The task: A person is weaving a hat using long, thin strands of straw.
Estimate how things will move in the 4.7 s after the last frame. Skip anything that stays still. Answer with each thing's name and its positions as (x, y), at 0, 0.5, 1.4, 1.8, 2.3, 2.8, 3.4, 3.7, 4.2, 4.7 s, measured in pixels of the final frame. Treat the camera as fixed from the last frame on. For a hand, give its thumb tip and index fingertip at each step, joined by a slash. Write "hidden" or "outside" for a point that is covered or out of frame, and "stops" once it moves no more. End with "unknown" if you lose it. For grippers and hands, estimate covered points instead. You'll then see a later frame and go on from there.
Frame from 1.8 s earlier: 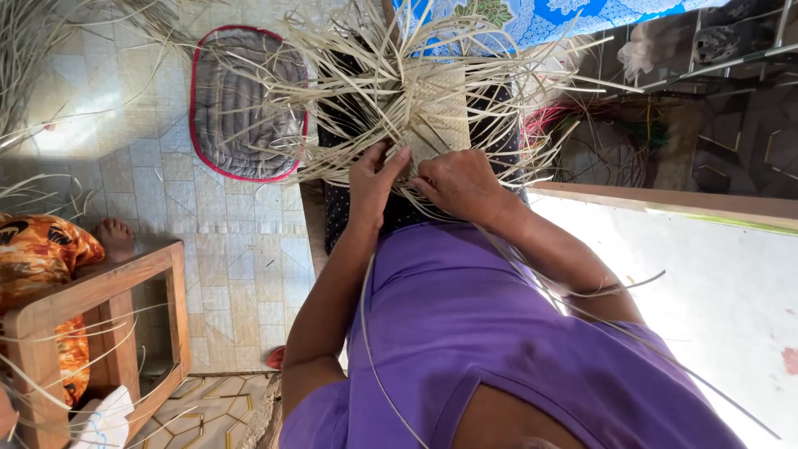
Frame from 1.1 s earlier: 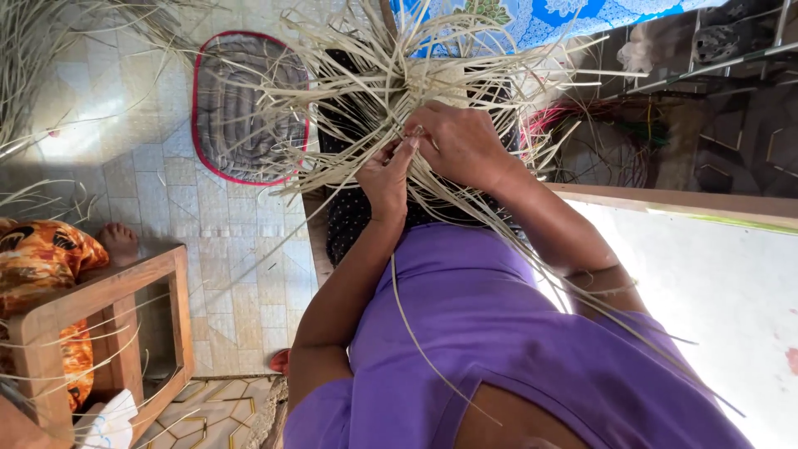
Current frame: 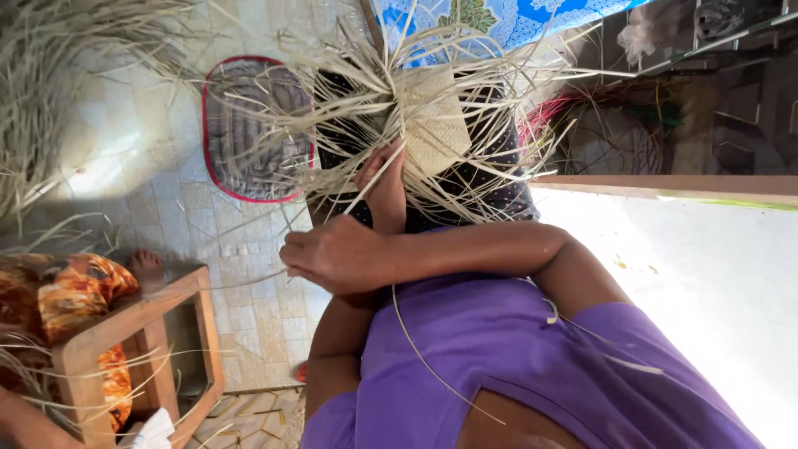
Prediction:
partly woven straw hat: (424, 121) (427, 126) (418, 123) (426, 125) (419, 126) (414, 117) (413, 128) (412, 124) (424, 124) (411, 110)
left hand: (401, 159)/(401, 152) (407, 146)/(406, 182) (378, 150)/(380, 150) (403, 170)/(403, 177) (390, 174)/(396, 173) (387, 176)/(390, 180) (387, 183)/(396, 185) (392, 176)/(399, 178) (403, 176)/(409, 178) (383, 164)/(396, 173)
right hand: (293, 263)/(297, 259) (322, 290)/(324, 299) (420, 185)/(435, 192) (425, 180)/(419, 193) (418, 178)/(408, 183) (379, 158)/(384, 168) (396, 199)/(411, 207) (408, 184)/(433, 194) (418, 190)/(431, 192) (381, 171)/(386, 179)

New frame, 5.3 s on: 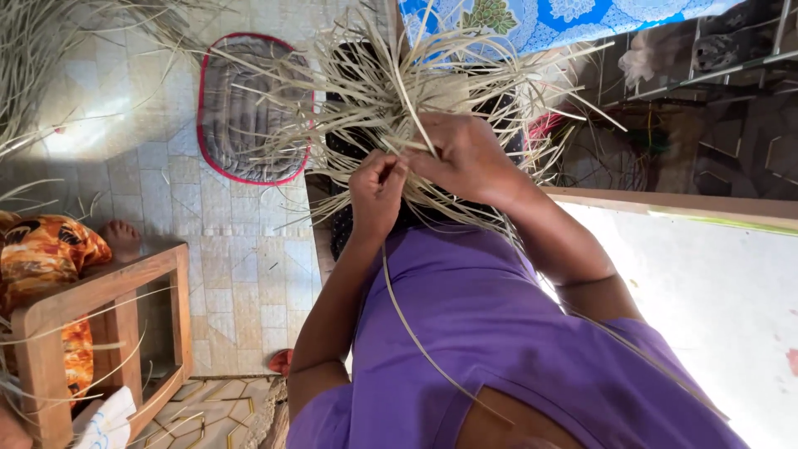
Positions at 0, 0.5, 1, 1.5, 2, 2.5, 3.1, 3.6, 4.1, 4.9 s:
partly woven straw hat: (430, 102) (437, 117) (434, 119) (436, 110) (428, 114) (431, 111) (435, 123) (439, 126) (436, 126) (412, 127)
left hand: (401, 162)/(403, 179) (406, 159)/(408, 177) (408, 160)/(412, 177) (413, 159)/(415, 176) (414, 163)/(413, 169) (408, 165)/(405, 164) (419, 151)/(413, 165) (415, 157)/(415, 170) (412, 144)/(390, 104) (219, 67)/(224, 76)
right hand: (409, 157)/(421, 166) (434, 168)/(463, 177) (431, 173)/(458, 180) (417, 158)/(419, 164) (429, 116)/(428, 121) (424, 136)/(420, 142) (453, 188)/(454, 187) (487, 156)/(461, 181) (418, 199)/(435, 199) (419, 199)/(439, 203)

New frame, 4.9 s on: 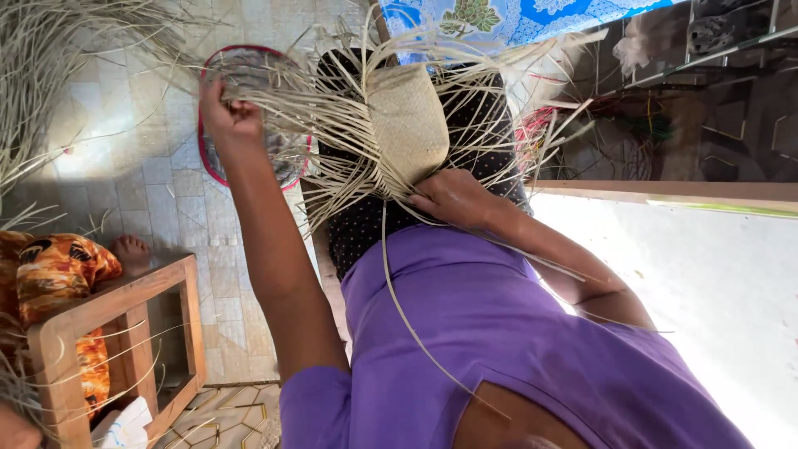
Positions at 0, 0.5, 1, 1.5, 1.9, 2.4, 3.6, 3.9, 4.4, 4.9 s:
partly woven straw hat: (404, 127) (415, 121) (420, 133) (467, 118) (450, 117) (441, 115) (432, 118) (431, 116) (429, 104) (429, 106)
left hand: (215, 79)/(219, 88) (397, 140)/(390, 167) (408, 160)/(399, 178) (444, 165)/(418, 164) (390, 178)/(383, 155) (274, 180)/(248, 155) (407, 161)/(389, 152) (421, 147)/(391, 171) (410, 154)/(398, 150) (411, 153)/(393, 153)
right hand: (413, 198)/(434, 201) (411, 195)/(443, 204) (438, 85)/(441, 85) (505, 90)/(475, 72) (488, 82)/(461, 76) (481, 83)/(453, 74) (471, 80)/(451, 83) (468, 126)/(472, 129) (415, 151)/(411, 140) (418, 147)/(403, 141)

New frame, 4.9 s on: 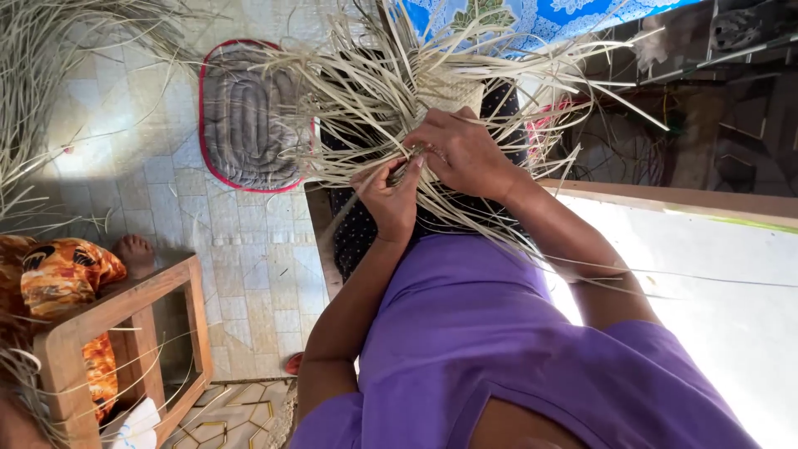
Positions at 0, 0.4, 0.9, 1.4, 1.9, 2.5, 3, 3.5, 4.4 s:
partly woven straw hat: (439, 107) (441, 104) (445, 123) (441, 129) (431, 121) (427, 126) (428, 123) (424, 116) (422, 131)
left hand: (419, 156)/(401, 156) (421, 157)/(409, 155) (414, 155)/(412, 178) (418, 157)/(405, 192) (376, 173)/(389, 184) (388, 167)/(386, 168) (385, 171)/(390, 174) (385, 176)/(390, 178) (393, 185)/(395, 190)
right hand: (428, 151)/(412, 144) (428, 152)/(415, 151) (362, 216)/(358, 222) (338, 258)/(350, 264) (413, 179)/(439, 202) (408, 180)/(430, 207) (410, 177)/(407, 190) (403, 159)/(406, 165) (403, 197)/(410, 199)

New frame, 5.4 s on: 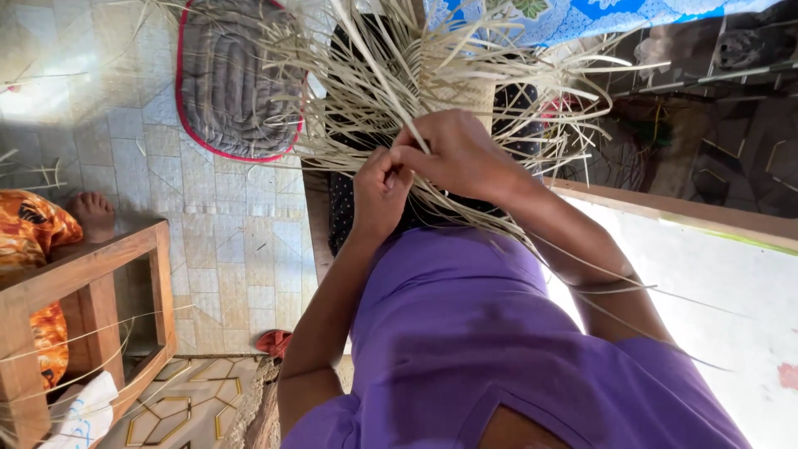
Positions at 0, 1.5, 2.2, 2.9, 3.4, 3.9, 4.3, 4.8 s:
partly woven straw hat: (446, 100) (458, 103) (455, 95) (447, 102) (455, 114) (457, 107) (455, 122) (455, 119)
left hand: (408, 165)/(409, 168) (424, 160)/(421, 177) (421, 157)/(421, 160) (419, 158)/(417, 155) (423, 146)/(426, 160) (427, 150)/(423, 167) (390, 100)/(386, 110) (343, 110)/(357, 128)
right hand: (402, 151)/(408, 165) (443, 169)/(458, 173) (437, 146)/(453, 144) (417, 129)/(417, 125) (609, 204)/(562, 203) (431, 177)/(456, 178) (437, 189)/(456, 195) (434, 186)/(453, 191)

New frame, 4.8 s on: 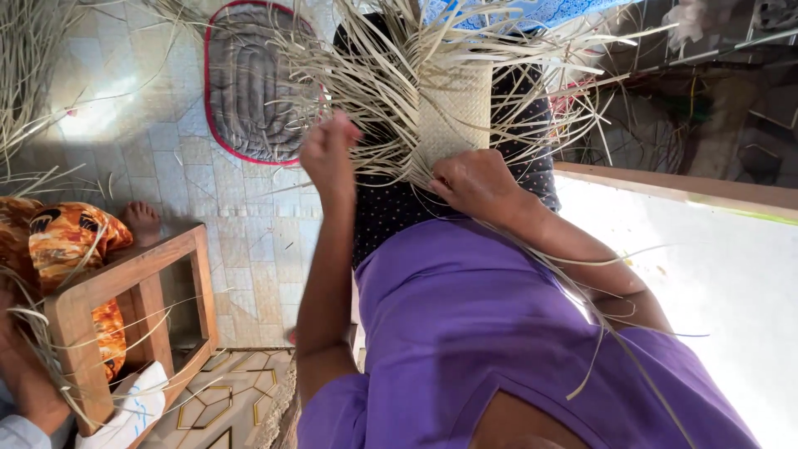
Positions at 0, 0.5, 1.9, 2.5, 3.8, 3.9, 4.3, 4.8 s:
partly woven straw hat: (448, 112) (447, 113) (438, 99) (451, 114) (430, 95) stops
left hand: (337, 112)/(352, 128) (400, 137)/(407, 148) (414, 120)/(426, 141) (432, 131)/(430, 149) (408, 186)/(391, 212) (395, 147)/(390, 159) (397, 128)/(395, 127) (394, 136)/(400, 129)
right hand: (433, 180)/(453, 184) (430, 182)/(449, 183) (416, 116)/(429, 132) (298, 343)/(280, 354) (408, 162)/(452, 168) (407, 164)/(450, 172) (411, 162)/(445, 166) (413, 147)/(438, 180)

